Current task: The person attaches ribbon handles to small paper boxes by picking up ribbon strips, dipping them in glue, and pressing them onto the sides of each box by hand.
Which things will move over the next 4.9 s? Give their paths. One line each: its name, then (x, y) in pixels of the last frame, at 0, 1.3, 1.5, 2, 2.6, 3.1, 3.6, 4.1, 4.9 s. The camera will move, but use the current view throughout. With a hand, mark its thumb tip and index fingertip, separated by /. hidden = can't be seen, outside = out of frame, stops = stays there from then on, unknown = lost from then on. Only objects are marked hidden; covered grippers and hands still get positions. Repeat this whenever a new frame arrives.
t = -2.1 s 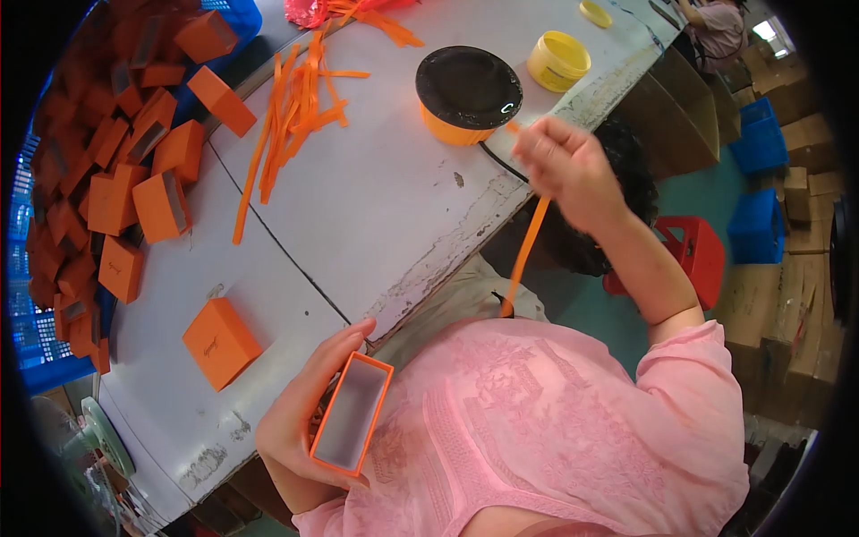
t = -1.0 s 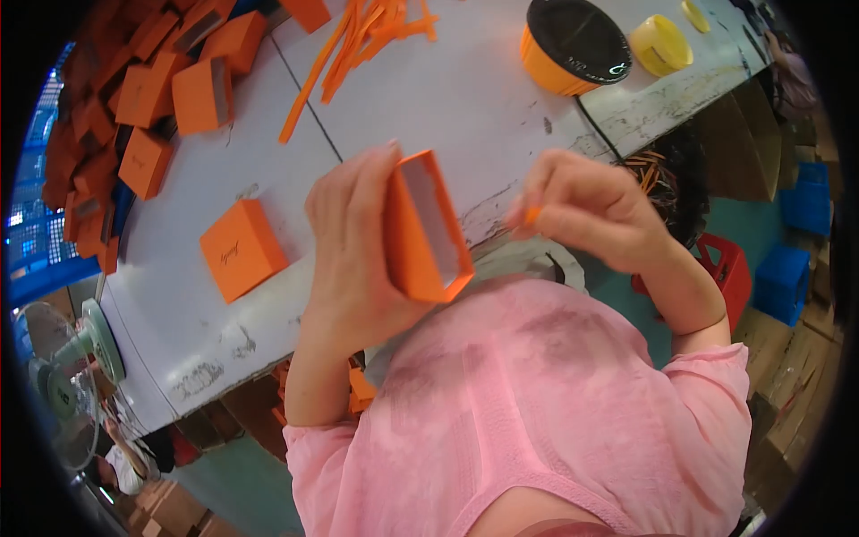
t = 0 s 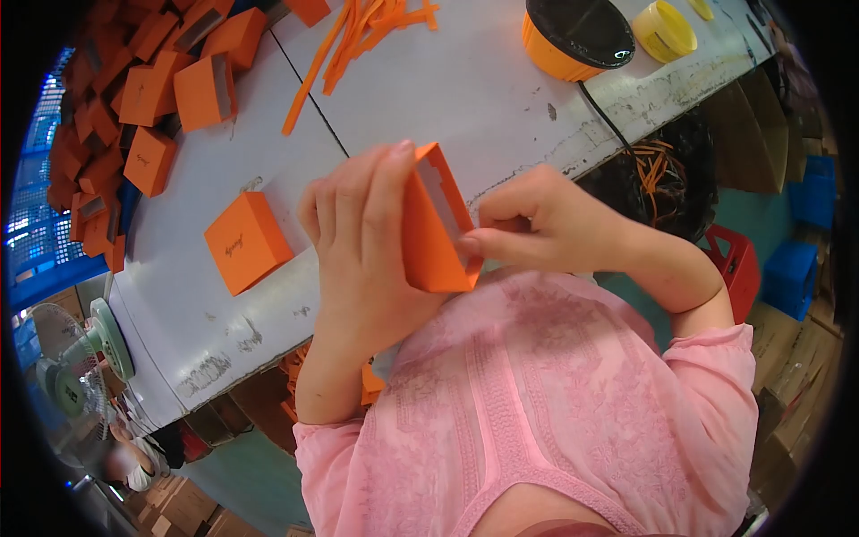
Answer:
orange paper box: (438, 222) (540, 179) (519, 177) (532, 200) (478, 226) (418, 182) (378, 266) (302, 282) (269, 320)
orange ribbon strip: (499, 231) (627, 154) (620, 155) (592, 222) (573, 221) (422, 303) (367, 290) (276, 300) (241, 333)
orange ribbon strip: hidden hidden hidden hidden hidden hidden (326, 63) (315, 135) (185, 103)
left hand: (457, 239)/(413, 145) (539, 235)/(542, 91) (525, 235)/(515, 86) (533, 229)/(540, 97) (491, 265)/(466, 112) (389, 407)/(242, 191) (442, 286)/(293, 215) (360, 331)/(256, 219) (317, 385)/(231, 243)
right hand: (481, 243)/(494, 246) (635, 60)/(637, 76) (645, 79)/(643, 93) (557, 172)/(579, 175) (536, 171)/(506, 168) (470, 178)/(472, 176) (320, 78)/(314, 71) (316, 120)/(314, 108) (168, 64)/(153, 65)

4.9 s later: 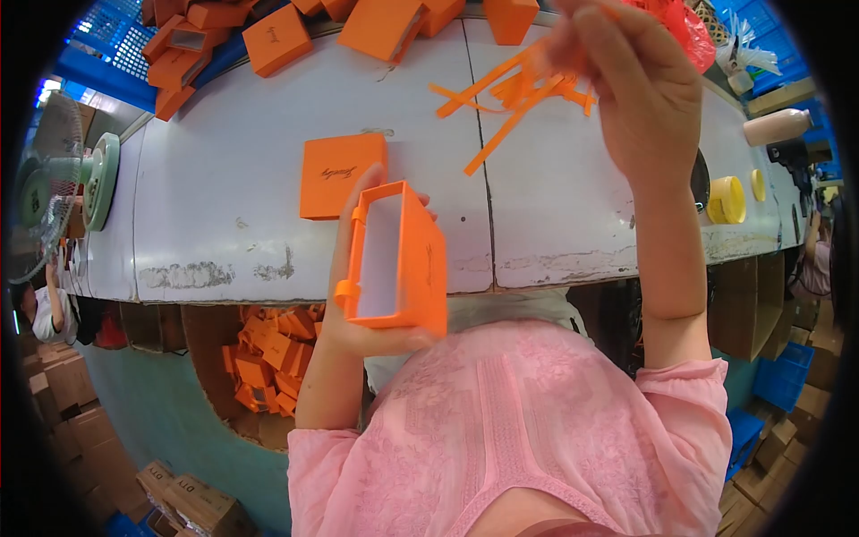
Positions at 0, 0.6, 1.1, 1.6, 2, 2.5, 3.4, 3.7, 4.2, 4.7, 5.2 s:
orange paper box: (396, 259) (480, 324) (460, 322) (549, 288) (559, 283) (582, 255) (585, 274) (556, 252) (586, 256) (626, 270) (613, 261)
orange ribbon strip: (350, 255) (455, 290) (434, 287) (529, 248) (541, 247) (566, 241) (577, 278) (537, 226) (572, 228) (616, 247) (602, 234)
orange ribbon strip: (550, 56) (546, 224) (537, 229) (678, 286) (678, 280) (608, 296) (597, 288) (625, 283) (658, 266) (672, 272) (668, 277)
left hand: (439, 342)/(373, 168) (479, 393)/(534, 222) (505, 311)/(506, 217) (541, 379)/(552, 203) (569, 375)/(550, 206) (570, 285)/(601, 178) (564, 281)/(617, 225) (552, 298)/(574, 181) (570, 300)/(605, 186) (608, 313)/(651, 214) (599, 304)/(635, 198)
right hand: (580, 30)/(554, 7) (553, 232)/(563, 230) (556, 241)/(545, 240) (712, 224)/(704, 238) (702, 213)/(699, 233) (618, 295)/(625, 305) (583, 291)/(583, 280) (642, 284)/(637, 294) (720, 240)/(716, 240) (704, 216)/(699, 229) (697, 236)/(692, 250)

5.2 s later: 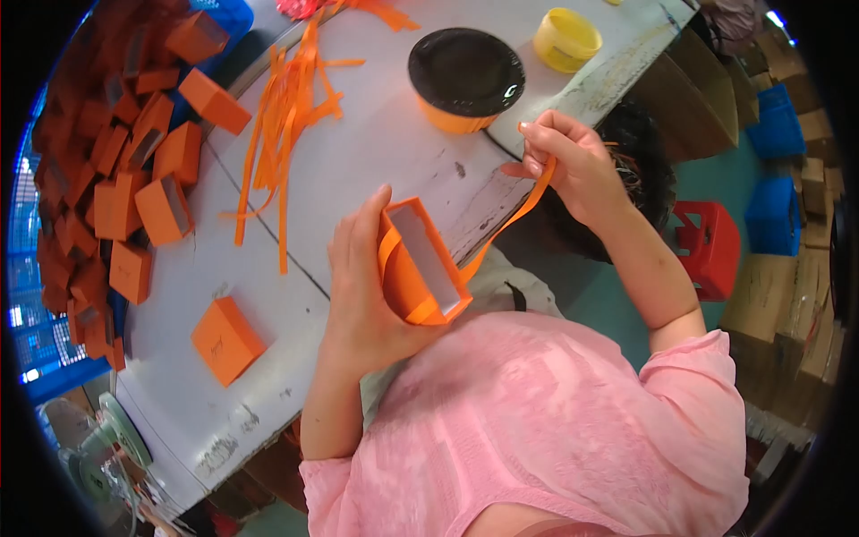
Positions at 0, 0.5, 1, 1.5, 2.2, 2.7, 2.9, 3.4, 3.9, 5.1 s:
orange paper box: (423, 263) (431, 281) (428, 299) (287, 455) hidden hidden hidden hidden hidden hidden
orange paper box: (228, 340) (228, 340) (228, 340) (228, 340) (236, 332) (262, 340) (279, 359) (353, 392) (335, 366) (367, 299)
orange ribbon strip: (387, 252) (412, 281) (422, 303) (260, 450) hidden hidden hidden hidden hidden hidden
orange ribbon strip: (529, 203) (491, 285) (474, 295) (321, 379) hidden hidden hidden hidden hidden hidden
orange ribbon strip: (283, 196) (283, 196) (283, 196) (283, 196) (289, 215) (382, 318) (406, 291) (379, 285) (567, 203) (445, 300)
left hand: (456, 302)/(388, 188) (446, 308)/(398, 199) (423, 312)/(405, 231) (329, 482)/(258, 416) (272, 351)/(196, 302) (296, 371)/(231, 306) (325, 414)/(252, 316) (396, 443)/(361, 289) (328, 461)/(335, 277) (405, 319)/(313, 250)
right hand: (528, 128)/(537, 146) (438, 246)/(467, 243) (422, 267)/(440, 258) (366, 217)/(387, 239) (283, 248)/(276, 239) (308, 292)/(309, 291) (347, 271)/(349, 275) (375, 284)/(379, 290) (540, 102)/(539, 121) (415, 322)/(429, 319)

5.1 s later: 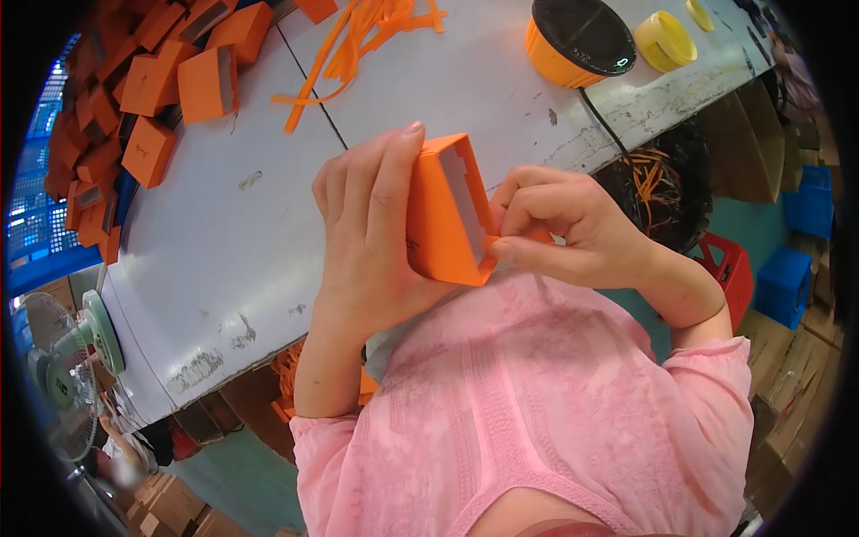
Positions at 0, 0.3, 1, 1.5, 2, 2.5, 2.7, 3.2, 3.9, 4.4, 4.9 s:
orange paper box: (450, 211) (454, 217) (436, 221) (481, 191) (553, 186) (525, 183) (548, 193) (561, 189) (564, 197) (554, 210) (524, 224)
orange ribbon strip: (534, 234) (541, 242) (504, 229) (586, 150) (635, 160) (605, 153) (632, 181) (640, 178) (630, 179) (594, 235) (556, 245)
left hand: (479, 246)/(425, 127) (478, 247)/(433, 137) (460, 258)/(402, 141) (473, 250)/(428, 114) (532, 251)/(516, 113) (512, 239)/(475, 107) (530, 246)/(511, 117) (540, 248)/(528, 116) (538, 252)/(527, 120) (528, 249)/(539, 129) (488, 246)/(520, 153)
right hand: (502, 248)/(518, 249) (497, 245)/(517, 242) (526, 228)/(536, 226) (672, 92)/(663, 93) (686, 86)/(675, 85) (695, 88)/(681, 84) (664, 86)/(653, 90) (634, 76)/(622, 87) (637, 88)/(641, 110) (562, 187)/(586, 193) (519, 199)/(522, 200)

